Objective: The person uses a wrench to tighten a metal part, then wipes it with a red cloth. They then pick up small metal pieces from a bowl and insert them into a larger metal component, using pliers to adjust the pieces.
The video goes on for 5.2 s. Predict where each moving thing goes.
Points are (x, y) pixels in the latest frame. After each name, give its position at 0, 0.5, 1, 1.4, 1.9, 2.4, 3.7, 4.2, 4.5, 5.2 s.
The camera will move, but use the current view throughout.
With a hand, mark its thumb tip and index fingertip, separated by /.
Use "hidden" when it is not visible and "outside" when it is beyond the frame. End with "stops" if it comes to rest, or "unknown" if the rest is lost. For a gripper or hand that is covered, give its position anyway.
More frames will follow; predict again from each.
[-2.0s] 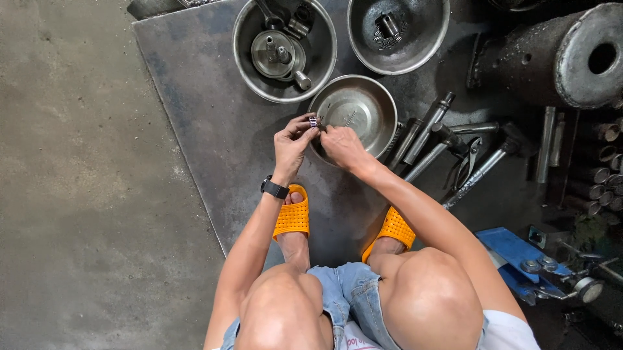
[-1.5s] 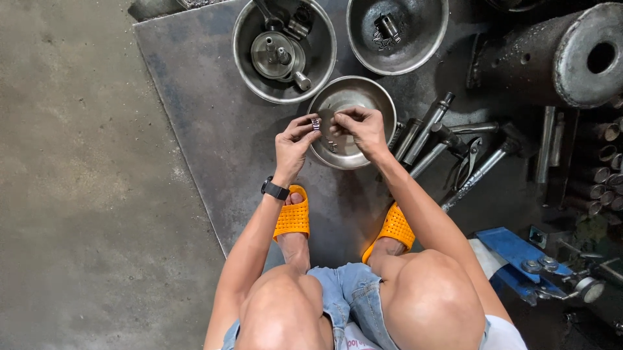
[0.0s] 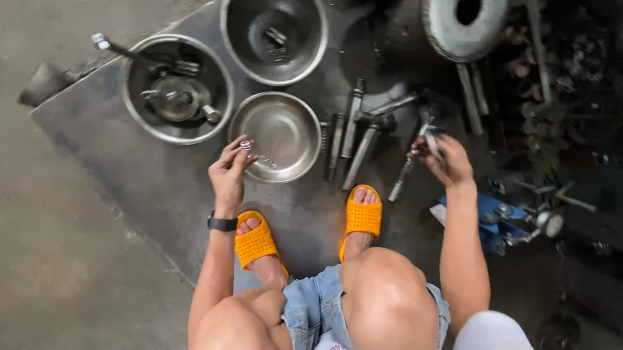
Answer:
small metal needle bearing cage: (245, 145) (231, 151) (235, 145) (240, 145) (239, 147) (238, 147) (235, 143) (218, 152) (213, 168) (222, 152)
metal pliers: (433, 148) (395, 72) (272, 149) (266, 149) (271, 150) (269, 150) (266, 152) (312, 120) (342, 180) (275, 201)
left hand: (245, 150)/(249, 146) (231, 156)/(237, 151) (232, 145)/(238, 145) (239, 146)/(245, 146) (237, 149)/(243, 151) (232, 147)/(239, 148) (234, 144)/(239, 152) (210, 151)/(221, 155) (218, 171)/(218, 172) (224, 158)/(224, 149)
right hand: (429, 143)/(427, 134) (430, 56)/(410, 50) (281, 155)/(291, 150) (277, 154)/(289, 150) (277, 155)/(287, 152) (275, 154)/(284, 151) (272, 155)/(277, 150) (314, 129)/(317, 120) (343, 187)/(344, 175) (264, 164)/(266, 160)

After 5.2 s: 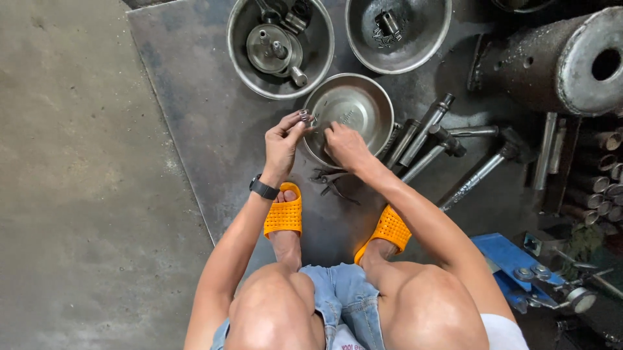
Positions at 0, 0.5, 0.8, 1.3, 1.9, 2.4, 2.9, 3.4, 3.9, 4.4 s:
small metal needle bearing cage: (305, 116) (320, 111) (326, 112) (326, 110) (300, 111) (305, 111) (317, 111) (295, 111) (303, 113) (312, 116)
left hand: (305, 122)/(307, 114) (321, 120)/(322, 111) (325, 122)/(329, 112) (325, 122)/(328, 112) (301, 118)/(302, 108) (309, 119)/(307, 110) (319, 123)/(320, 115) (298, 119)/(297, 111) (307, 121)/(305, 112) (315, 124)/(314, 114)
right hand: (328, 143)/(332, 139) (334, 117)/(332, 110) (328, 118)/(331, 110) (326, 113)/(337, 105) (327, 104)/(331, 100) (332, 105)/(330, 97) (318, 117)/(324, 108) (316, 131)/(324, 116) (322, 125)/(327, 118) (316, 117)/(319, 108)

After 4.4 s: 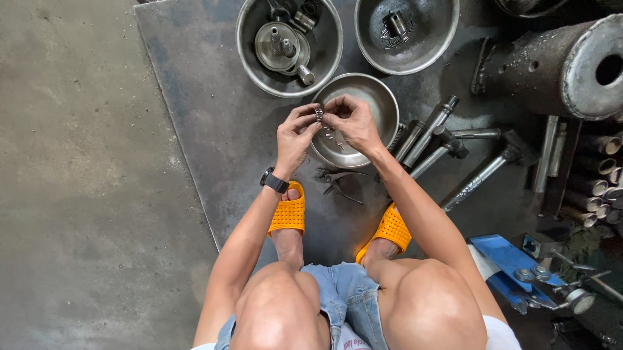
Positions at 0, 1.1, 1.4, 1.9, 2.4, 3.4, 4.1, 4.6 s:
small metal needle bearing cage: (319, 115) (321, 112) (325, 110) (339, 111) (338, 114) (333, 110) (334, 111) (312, 109)
metal pliers: (338, 181) (342, 192) (360, 181) (359, 123) (359, 127) (351, 126) (352, 129) (341, 202)
left hand: (322, 123)/(321, 113) (317, 115)/(323, 109) (325, 115)/(326, 111) (338, 113)/(341, 115) (336, 114)/(338, 118) (331, 110)/(332, 116) (337, 112)/(334, 119) (313, 115)/(314, 112)
right hand: (323, 116)/(326, 107) (341, 207)/(346, 196) (342, 191)/(347, 183) (357, 130)/(367, 131) (355, 137)/(362, 138) (352, 133)/(357, 131) (352, 134)/(358, 130) (347, 206)/(343, 198)

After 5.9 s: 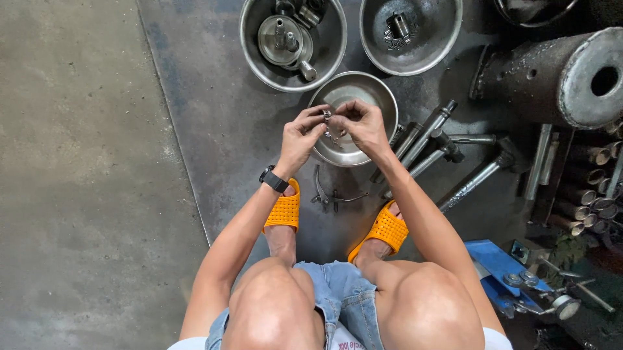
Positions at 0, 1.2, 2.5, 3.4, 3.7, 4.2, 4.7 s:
small metal needle bearing cage: (327, 115) (330, 118) (328, 115) (326, 111) (330, 114) (340, 120) (333, 115)
left hand: (327, 125)/(330, 116) (328, 128)/(334, 121) (327, 123)/(333, 117) (331, 120)/(331, 112) (333, 127)/(336, 117) (342, 132)/(345, 125) (337, 125)/(337, 118)
right hand: (329, 119)/(336, 112) (332, 122)/(338, 113) (330, 117)/(335, 113) (331, 114)/(332, 106) (333, 119)/(336, 113) (336, 125)/(344, 119) (372, 133)/(372, 130)

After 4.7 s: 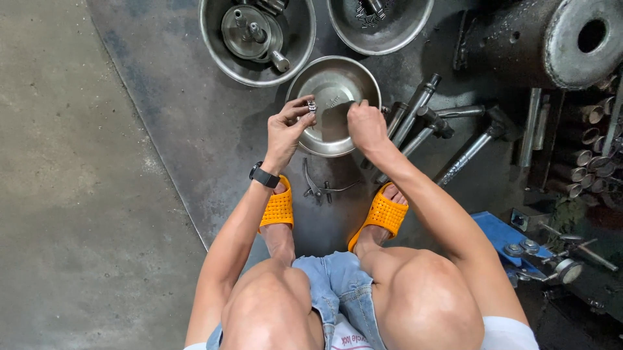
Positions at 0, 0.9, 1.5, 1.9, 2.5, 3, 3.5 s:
small metal needle bearing cage: (311, 105) (311, 106) (304, 95) (314, 81) (319, 83) (316, 85) (314, 85)
metal pliers: (322, 188) (322, 188) (337, 190) (347, 99) (342, 98) (338, 100) (335, 101)
left hand: (317, 115)/(316, 107) (318, 115)/(316, 106) (310, 103)/(310, 97) (312, 82)/(317, 82) (315, 84)/(321, 87) (314, 85)/(318, 92) (310, 85)/(314, 90)
right hand: (357, 117)/(356, 114) (318, 107)/(327, 103) (334, 200)/(337, 193) (348, 109)/(359, 107) (341, 109)/(351, 113) (338, 111)/(348, 113) (340, 108)/(347, 108)

